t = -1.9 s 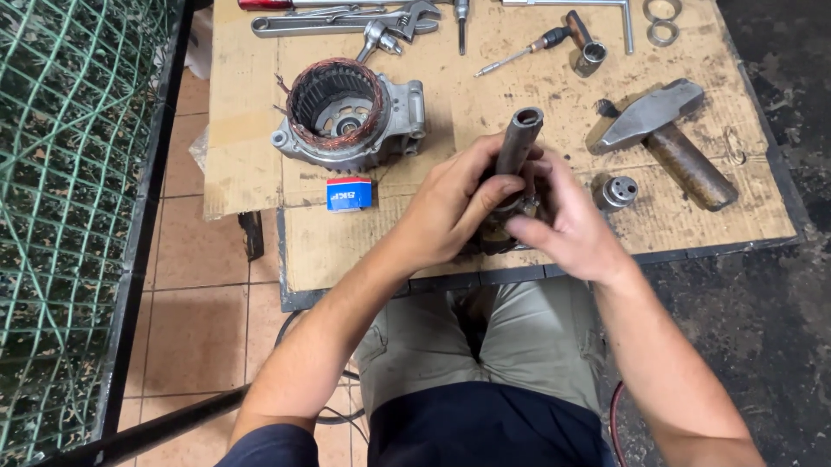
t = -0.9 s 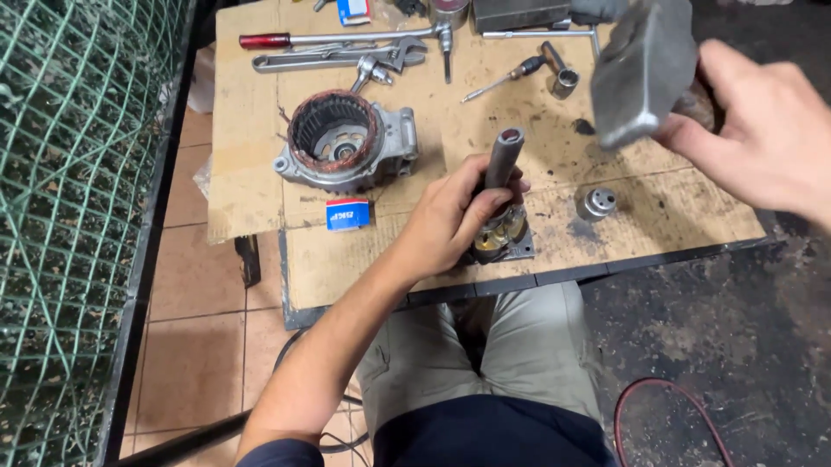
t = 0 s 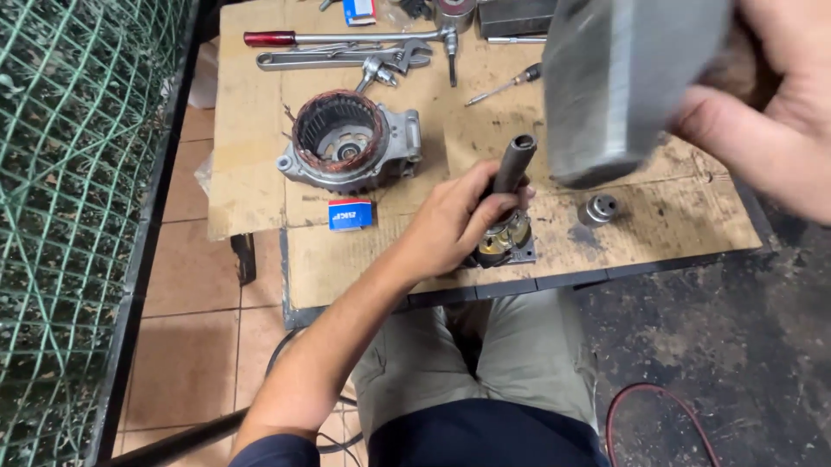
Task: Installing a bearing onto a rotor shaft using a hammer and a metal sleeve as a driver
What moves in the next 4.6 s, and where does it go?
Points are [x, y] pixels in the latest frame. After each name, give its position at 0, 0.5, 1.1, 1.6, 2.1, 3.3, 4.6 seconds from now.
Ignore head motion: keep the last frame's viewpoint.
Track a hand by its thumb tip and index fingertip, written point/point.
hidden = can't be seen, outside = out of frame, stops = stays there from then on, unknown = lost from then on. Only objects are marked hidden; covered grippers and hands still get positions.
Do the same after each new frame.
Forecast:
hammer with wooden handle: [656, 71] [568, 125] [654, 82] [643, 147] stops
metal sleeve tube: [512, 166] [511, 163] [511, 159] [506, 147] [425, 111] [477, 150] [477, 150]
alternator rotor: [500, 236] [493, 242] [500, 228] [502, 229] [482, 218] [476, 213] [474, 259]
bearing with brown seal: hidden hidden hidden hidden [486, 192] [519, 158] [519, 158]
left hand: [510, 196]/[521, 179] [497, 196]/[501, 181] [505, 189]/[517, 176] [509, 181]/[524, 166] [431, 139]/[446, 128] [489, 258]/[457, 167] [437, 303]/[478, 247]
right hand: [657, 109]/[653, 23] [599, 161]/[629, 96] [635, 129]/[653, 58] [629, 161]/[661, 152] [479, 222]/[481, 163] [475, 259]/[487, 188] [466, 329]/[539, 230]

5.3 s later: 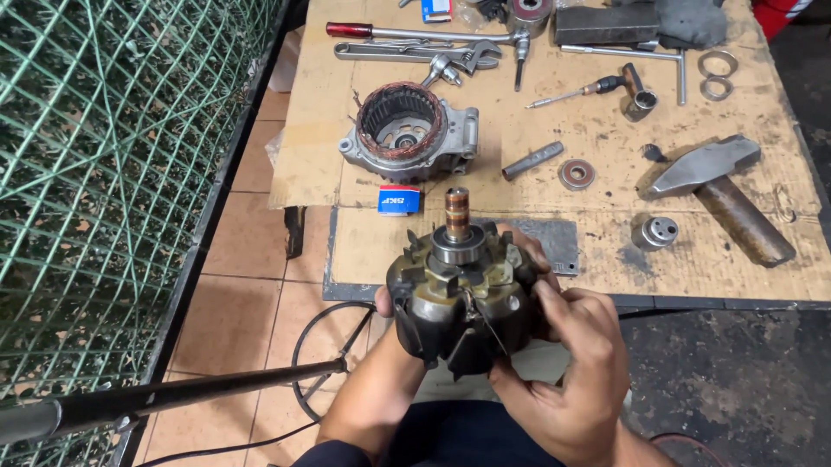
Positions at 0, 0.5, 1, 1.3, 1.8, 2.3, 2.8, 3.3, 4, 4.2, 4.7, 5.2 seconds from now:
alternator rotor: [461, 293] [482, 290] [571, 316] [578, 315] [575, 302] [569, 311] [569, 322] [571, 321] [529, 230] [525, 229] [523, 220] [521, 221]
left hand: [443, 331]/[485, 285] [492, 351]/[544, 291] [517, 377]/[563, 317] [539, 388]/[597, 326] [550, 380]/[597, 305] [520, 331]/[595, 259] [527, 340]/[601, 278] [518, 341]/[597, 272] [512, 264]/[518, 171] [508, 269]/[513, 173] [520, 260]/[505, 168] [484, 275]/[468, 184]
right hand: [496, 353]/[544, 287] [510, 340]/[565, 272] [570, 388]/[615, 266] [597, 381]/[627, 267] [593, 348]/[620, 251] [601, 373]/[621, 263] [615, 349]/[636, 283] [617, 372]/[628, 290] [551, 272]/[557, 221] [532, 283]/[552, 215] [506, 268]/[551, 168] [505, 269]/[522, 173]

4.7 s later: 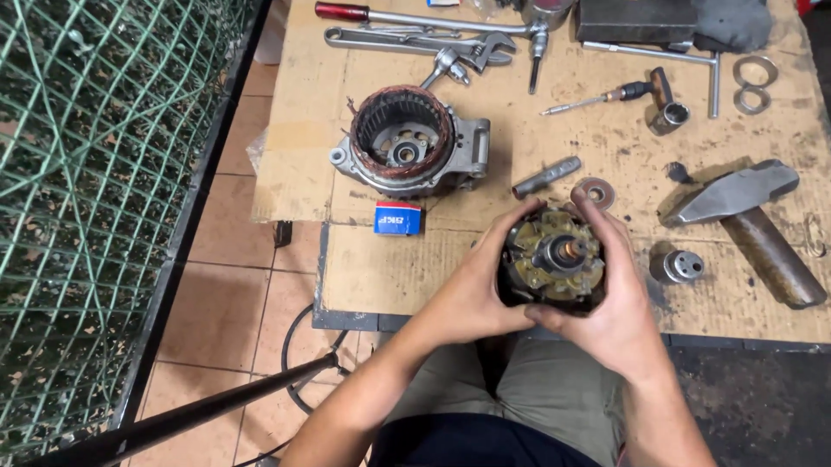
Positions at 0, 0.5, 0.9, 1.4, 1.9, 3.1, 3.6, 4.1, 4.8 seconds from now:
alternator rotor: [553, 259] [551, 261] [567, 255] [551, 264] [559, 264] [689, 323] [696, 336] [674, 298] [574, 244]
blue SKF bearing box: [397, 218] [397, 218] [422, 251] [538, 74] [502, 6] stops
dark flat metal plate: [507, 271] [507, 271] [507, 271] [507, 271] [507, 271] [665, 78] outside [638, 9] [638, 9]
alternator housing with copper stator: [405, 141] [405, 141] [405, 141] [405, 141] [405, 141] [405, 141] [405, 141] [405, 141] [397, 159]
left hand: [552, 312]/[537, 201] [507, 320]/[495, 220] [437, 272]/[419, 239] [514, 62]/[545, 46] [354, 18]/outside [649, 120]/[627, 55] [658, 31]/outside unknown
right hand: [530, 308]/[586, 198] [529, 311]/[557, 209] [538, 305]/[587, 207] [521, 309]/[560, 223] [528, 319]/[572, 218] [659, 343]/[738, 294] [672, 354]/[750, 305] [663, 328]/[733, 264] [582, 282]/[623, 204]

